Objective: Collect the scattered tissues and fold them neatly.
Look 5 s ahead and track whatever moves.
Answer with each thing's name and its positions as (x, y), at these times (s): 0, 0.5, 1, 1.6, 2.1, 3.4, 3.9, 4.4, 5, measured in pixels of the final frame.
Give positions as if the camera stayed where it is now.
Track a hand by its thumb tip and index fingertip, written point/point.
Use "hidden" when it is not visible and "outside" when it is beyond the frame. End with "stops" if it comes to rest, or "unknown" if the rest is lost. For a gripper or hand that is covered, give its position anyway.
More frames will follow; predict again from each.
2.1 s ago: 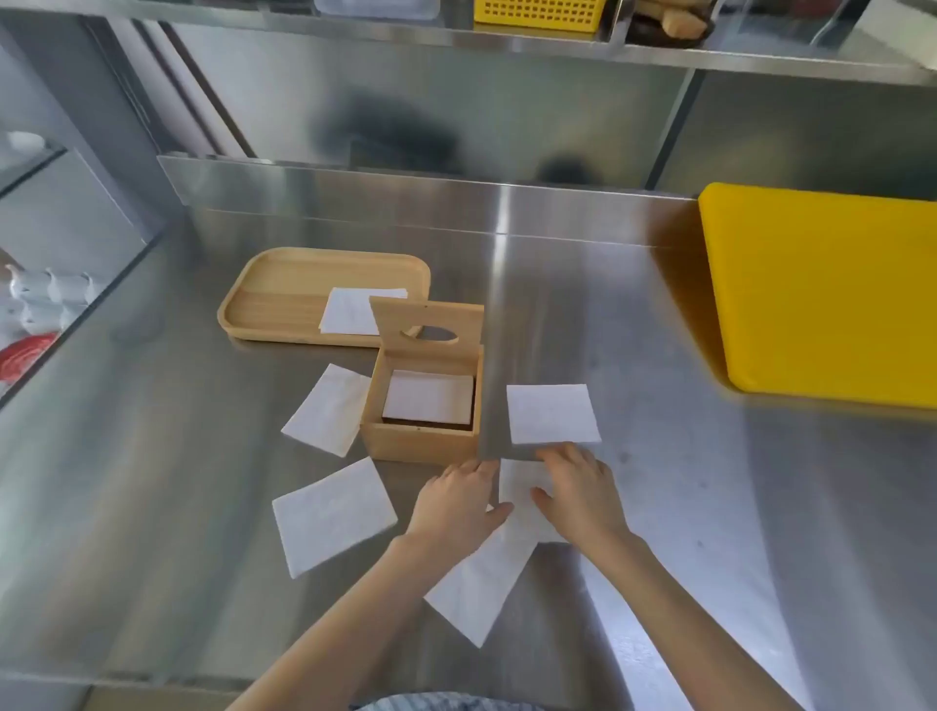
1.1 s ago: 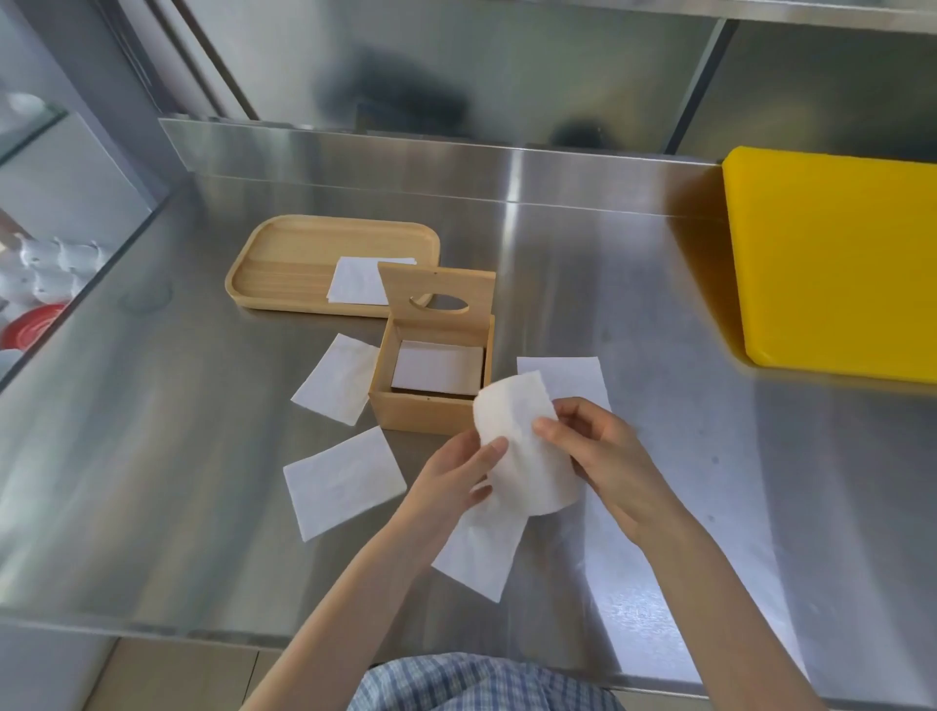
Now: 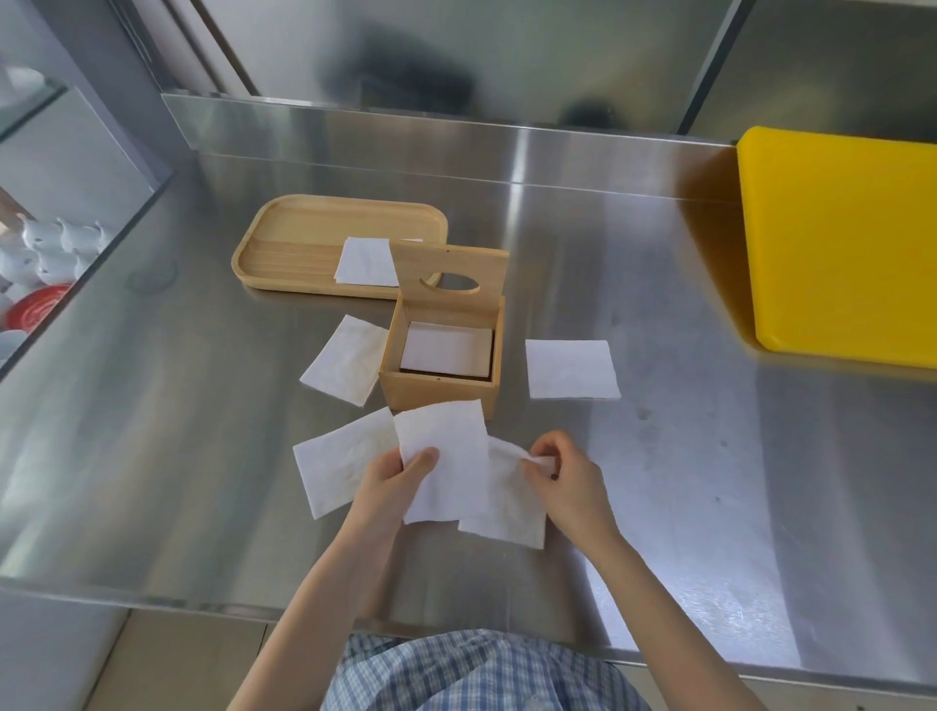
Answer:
white tissue: (444, 460) (452, 494) (462, 479) (515, 471) (526, 450) (481, 478) (368, 466) (269, 439) (264, 418)
white tissue: (508, 494) (513, 481) (513, 473) hidden hidden hidden hidden hidden hidden
white tissue: (571, 369) (571, 369) (571, 369) (571, 369) (557, 370) (487, 475) hidden hidden hidden
white tissue: (347, 460) (347, 460) (347, 460) (347, 460) (347, 460) (347, 460) (347, 460) (374, 462) (356, 453)
left hand: (437, 444)/(445, 445) (463, 449)/(485, 462) (468, 430)/(512, 444) (501, 450)/(517, 454) (511, 433)/(527, 442) (441, 438)/(477, 446) (358, 458)/(379, 456) (266, 434)/(299, 426) (263, 412)/(287, 406)
right hand: (526, 453)/(534, 446) (517, 432)/(506, 420) (523, 427)/(531, 416) (571, 387)/(568, 377) (568, 365)/(571, 332) (489, 462)/(494, 445) (424, 424)/(417, 442) (387, 447)/(419, 439) (367, 427)/(367, 426)

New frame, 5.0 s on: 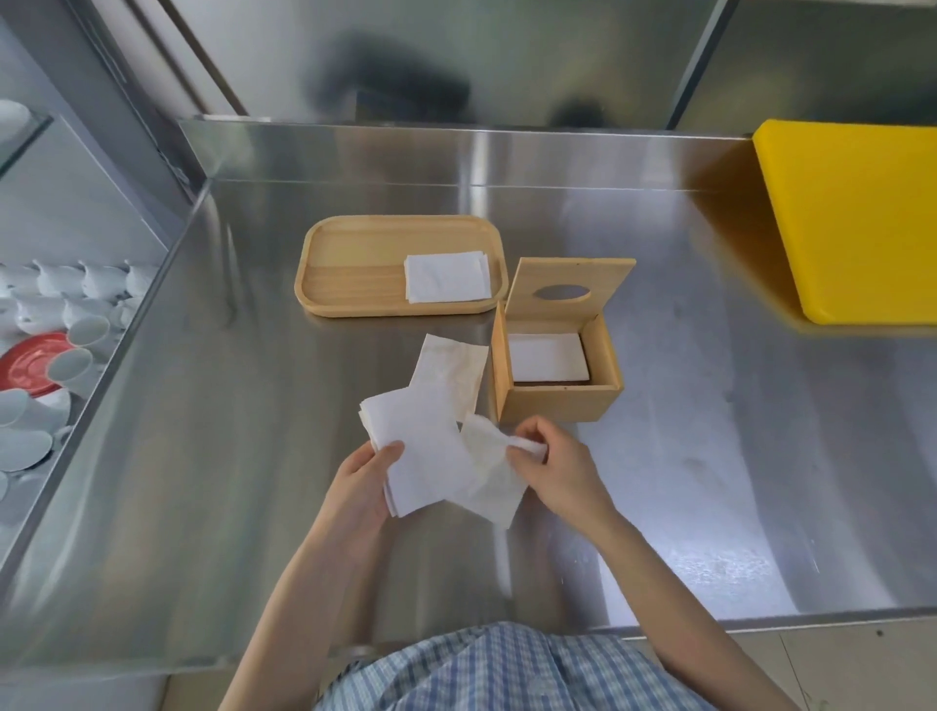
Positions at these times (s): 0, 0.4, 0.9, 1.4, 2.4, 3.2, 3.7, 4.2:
white tissue: (417, 449) (421, 461) (454, 462) (413, 458) (380, 413) (420, 433) (479, 454) (486, 458)
white tissue: (493, 471) (495, 454) (464, 460) hidden hidden hidden hidden hidden
white tissue: (449, 374) (449, 374) (449, 374) (449, 374) (439, 386) (484, 442) (486, 454) hidden
left hand: (403, 442)/(428, 433) (418, 449)/(443, 442) (417, 426)/(461, 421) (395, 444)/(421, 440) (363, 405)/(385, 400) (416, 413)/(449, 414) (449, 428)/(486, 427) (462, 434)/(491, 440)
right hand: (508, 443)/(510, 443) (484, 404)/(473, 397) (462, 413)/(464, 408) (436, 383)/(436, 382) (437, 352)/(441, 347) (447, 434)/(477, 432) (458, 440)/(470, 441) (461, 432)/(477, 433)

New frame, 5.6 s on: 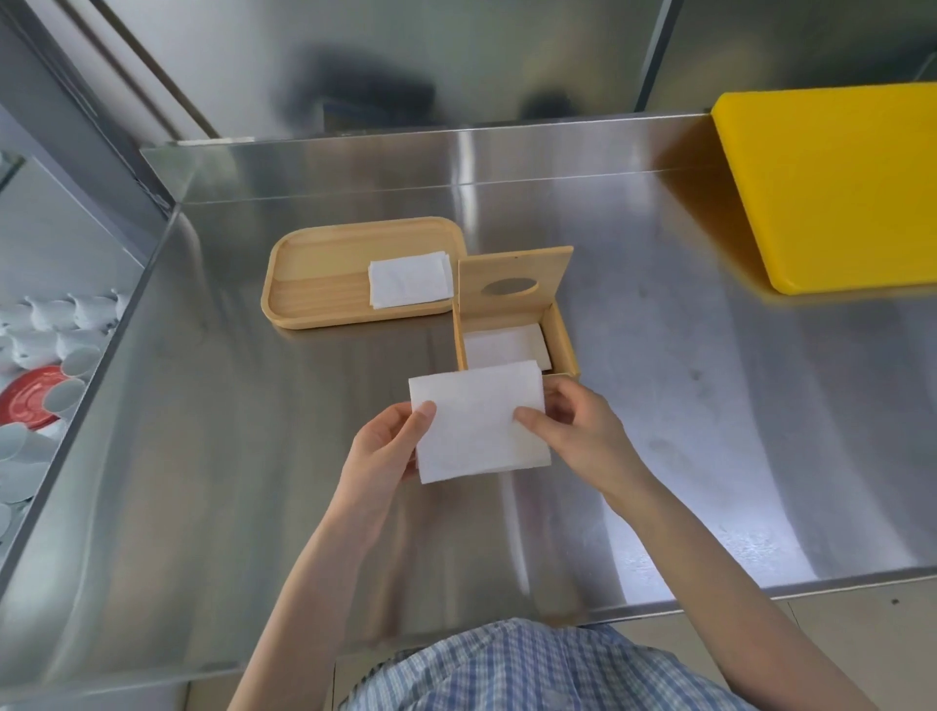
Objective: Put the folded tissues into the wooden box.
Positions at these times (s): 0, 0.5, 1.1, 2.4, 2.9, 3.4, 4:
white tissue: (479, 422) (511, 380) (513, 346) (507, 339) (501, 334) stops
left hand: (430, 402)/(448, 410) (454, 374)/(456, 380) (464, 333)/(471, 324) (503, 359)/(481, 361) (467, 327)/(471, 312) (357, 299)/(362, 293) (367, 271)/(352, 271)
right hand: (518, 406)/(523, 385) (550, 364)/(545, 354) (553, 324)/(542, 332) (532, 356)/(528, 368) (499, 340)/(497, 336) (395, 309)/(396, 287) (402, 276)/(428, 255)

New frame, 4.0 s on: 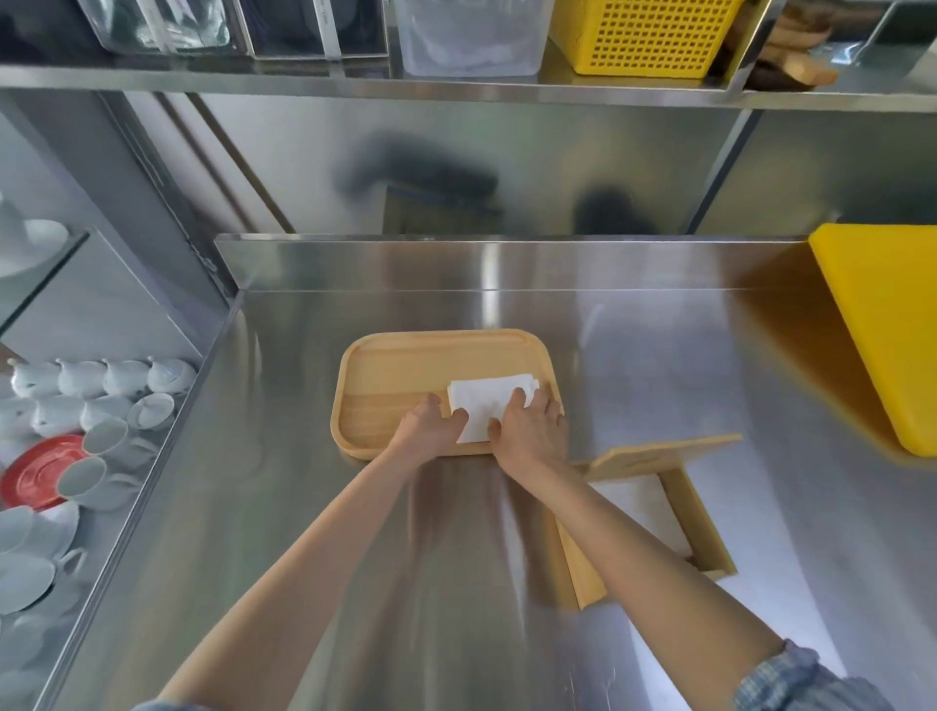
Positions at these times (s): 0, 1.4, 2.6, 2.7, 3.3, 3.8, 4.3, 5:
stack of white tissues: (489, 406) (459, 413) (644, 610) (658, 600) (655, 526) (638, 523) (653, 528) (637, 516)
left hand: (460, 409)/(436, 397) (428, 416)/(437, 420) (576, 587)/(592, 591) (587, 574)/(600, 580) (598, 508)/(585, 515) (595, 506)/(572, 489) (602, 504)/(573, 474) (619, 536)/(586, 505)
right hand: (498, 416)/(523, 388) (487, 402)/(510, 368) (686, 585)/(696, 616) (702, 570)/(742, 629) (693, 502)/(694, 501) (673, 492)/(669, 482) (683, 485)/(685, 469) (663, 531)/(647, 524)

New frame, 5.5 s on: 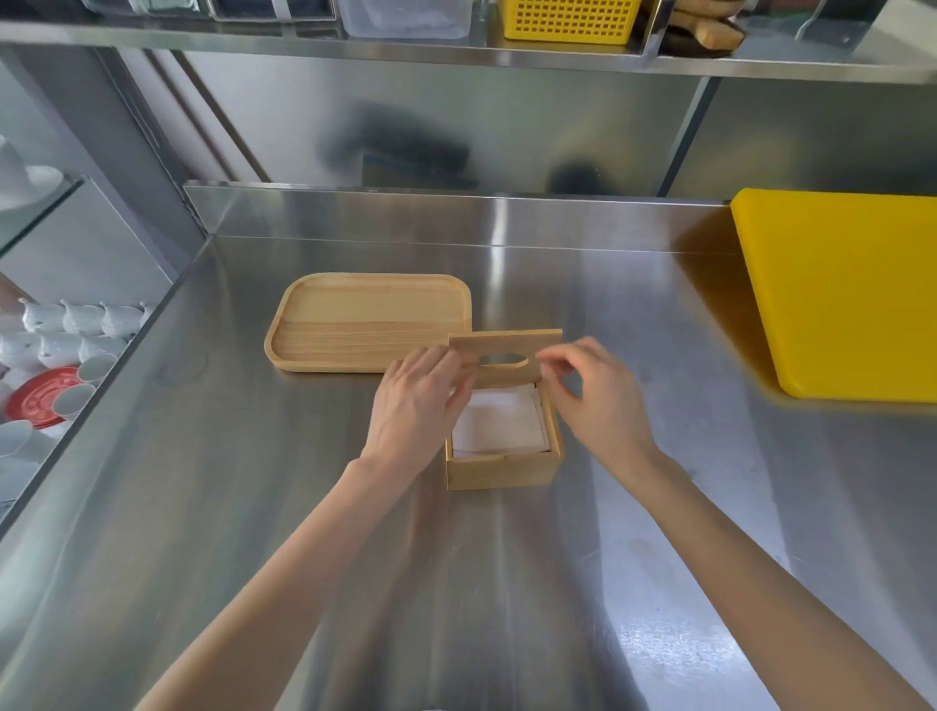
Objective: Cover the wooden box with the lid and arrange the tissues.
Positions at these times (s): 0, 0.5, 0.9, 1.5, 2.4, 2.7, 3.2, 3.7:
wooden box lid with oval slot: (504, 353) (500, 358) (502, 375) (499, 409) stops
left hand: (466, 371)/(467, 367) (458, 349)/(463, 339) (459, 387)/(464, 382) (455, 453)/(467, 440) (460, 411)/(440, 408) (461, 416)/(450, 410) (461, 416)/(449, 408) (454, 419)/(452, 416)
right hand: (548, 363)/(539, 355) (555, 342)/(541, 323) (558, 387)/(542, 374) (555, 456)/(537, 432) (496, 403)/(490, 394) (486, 412)/(481, 409) (489, 398)/(493, 404) (487, 397)/(486, 402)

